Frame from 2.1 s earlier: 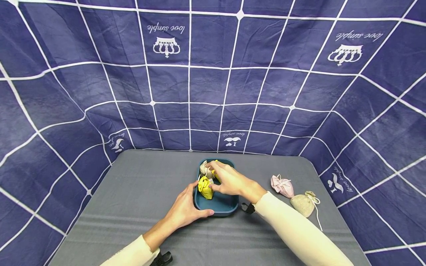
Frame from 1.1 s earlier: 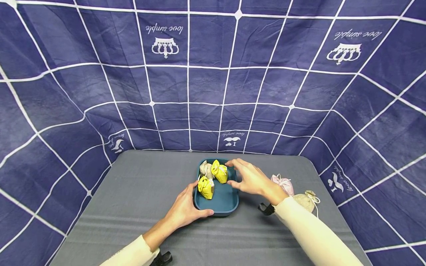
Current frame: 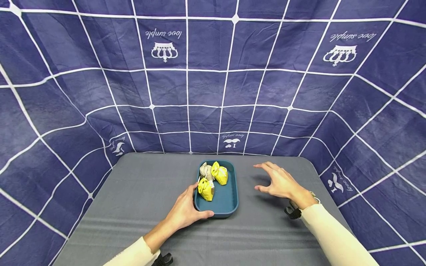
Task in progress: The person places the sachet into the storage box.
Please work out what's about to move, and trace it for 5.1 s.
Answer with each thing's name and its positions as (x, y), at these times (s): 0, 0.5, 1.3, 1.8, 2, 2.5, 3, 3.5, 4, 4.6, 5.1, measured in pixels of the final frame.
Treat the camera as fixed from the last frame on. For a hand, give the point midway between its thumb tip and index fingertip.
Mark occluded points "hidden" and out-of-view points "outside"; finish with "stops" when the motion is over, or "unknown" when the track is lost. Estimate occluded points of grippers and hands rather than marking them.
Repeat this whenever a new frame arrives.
pink drawstring sachet: (280, 185) (280, 185) (278, 185) (277, 184) (277, 184) (275, 185) (272, 185) (268, 186) (264, 186) (260, 184) (257, 182)
right hand: (253, 179) (263, 183) (273, 189) (274, 187) (273, 187) (271, 187) (271, 187) (265, 186) (261, 186) (257, 184) (254, 181)

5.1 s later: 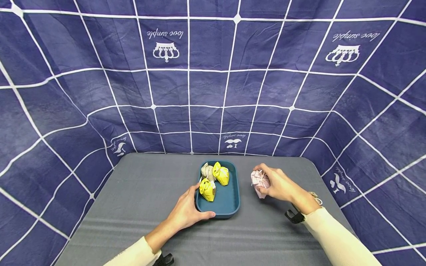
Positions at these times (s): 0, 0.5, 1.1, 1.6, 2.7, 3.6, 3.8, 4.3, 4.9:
pink drawstring sachet: (260, 183) (256, 181) (248, 178) (240, 177) (226, 178) (221, 182) (222, 187) stops
right hand: (256, 182) (251, 180) (244, 177) (236, 176) (220, 176) (216, 179) (215, 182) (218, 181) (230, 181)

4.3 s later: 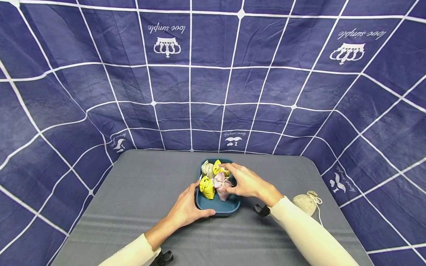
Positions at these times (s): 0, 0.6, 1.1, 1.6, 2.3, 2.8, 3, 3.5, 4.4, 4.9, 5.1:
beige drawstring sachet: (305, 204) (305, 204) (305, 204) (305, 204) (305, 204) (306, 204) (303, 202) (293, 195) (285, 194) stops
right hand: (219, 179) (231, 180) (250, 184) (272, 190) (299, 207) (300, 208) (299, 205) (294, 189) (283, 190) (274, 192) (275, 192)

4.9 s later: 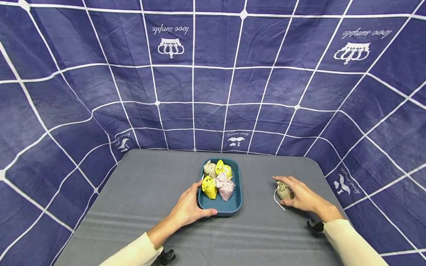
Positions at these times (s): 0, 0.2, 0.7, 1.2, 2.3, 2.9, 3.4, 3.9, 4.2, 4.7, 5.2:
beige drawstring sachet: (284, 192) (284, 192) (282, 190) (279, 189) (271, 182) (264, 179) (255, 179) (244, 180) (236, 183) (225, 187) (218, 190)
right hand: (276, 193) (277, 192) (277, 189) (274, 186) (266, 179) (259, 177) (249, 177) (237, 179) (229, 183) (218, 188) (210, 190)

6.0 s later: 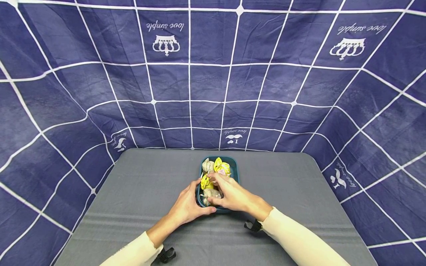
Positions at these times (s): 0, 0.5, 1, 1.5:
right hand: (205, 189) (206, 189) (215, 187) (229, 182)

